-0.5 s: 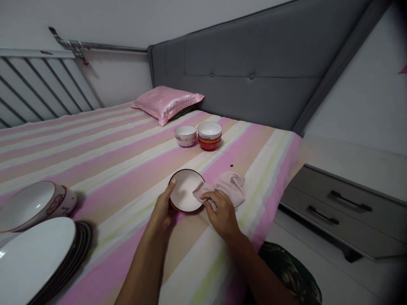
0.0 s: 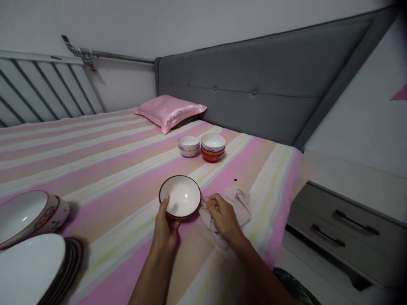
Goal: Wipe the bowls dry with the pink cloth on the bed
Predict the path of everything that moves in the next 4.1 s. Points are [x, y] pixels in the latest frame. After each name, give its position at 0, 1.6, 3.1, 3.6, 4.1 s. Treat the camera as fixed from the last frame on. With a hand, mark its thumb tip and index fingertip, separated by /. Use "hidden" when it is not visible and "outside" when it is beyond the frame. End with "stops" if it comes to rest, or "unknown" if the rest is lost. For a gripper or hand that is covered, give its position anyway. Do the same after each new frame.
orange bowl with white inside and dark rim: [180, 197] hidden [188, 144] stops
pink cloth: [234, 208] [207, 205] stops
white bowl with red rim: [22, 218] [22, 218] [24, 230] [53, 179] [151, 193]
left hand: [171, 196]/[172, 194] [170, 206]/[178, 210] unknown

